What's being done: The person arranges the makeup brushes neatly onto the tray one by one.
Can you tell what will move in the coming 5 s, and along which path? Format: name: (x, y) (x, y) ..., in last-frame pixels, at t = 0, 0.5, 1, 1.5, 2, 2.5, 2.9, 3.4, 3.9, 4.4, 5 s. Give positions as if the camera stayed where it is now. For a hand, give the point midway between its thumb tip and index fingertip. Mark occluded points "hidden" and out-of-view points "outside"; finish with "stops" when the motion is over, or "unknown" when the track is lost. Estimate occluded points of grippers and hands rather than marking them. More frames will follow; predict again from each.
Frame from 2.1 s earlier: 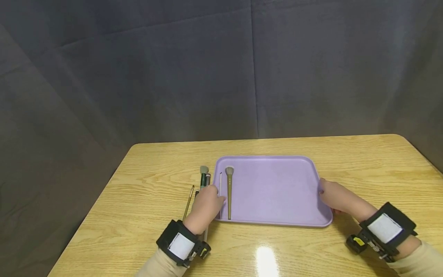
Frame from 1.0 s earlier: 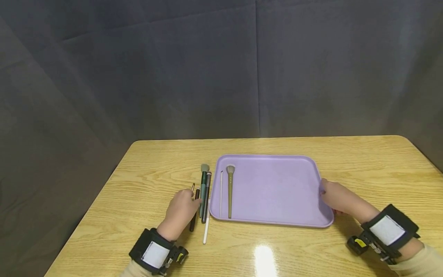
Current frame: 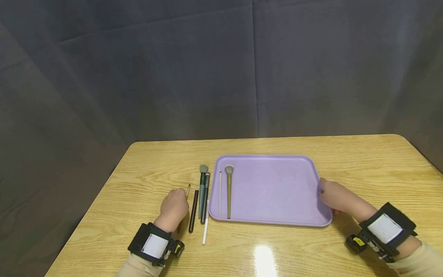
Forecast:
thin gold makeup brush: (188, 192) (189, 188) (186, 193) (186, 193) (195, 194) (198, 195) (200, 197) (205, 197) (210, 197) (215, 198) (220, 198)
left hand: (187, 197) (187, 195) (186, 198) (185, 195) (199, 192) (203, 192) (205, 191) (209, 191) (214, 190) (218, 190) (223, 190)

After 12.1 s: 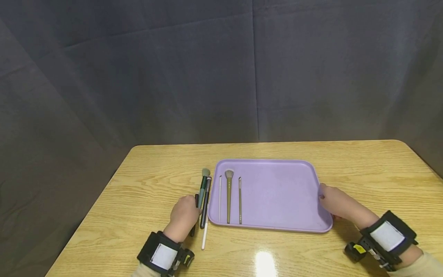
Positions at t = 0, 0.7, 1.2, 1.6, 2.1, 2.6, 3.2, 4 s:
short black makeup brush: (195, 214) (195, 214) (197, 211) (201, 208) (206, 205) (210, 204) (216, 204) (224, 203)
left hand: (201, 206) (200, 205) (202, 203) (206, 201) (211, 200) (214, 199) (220, 197) (227, 196)

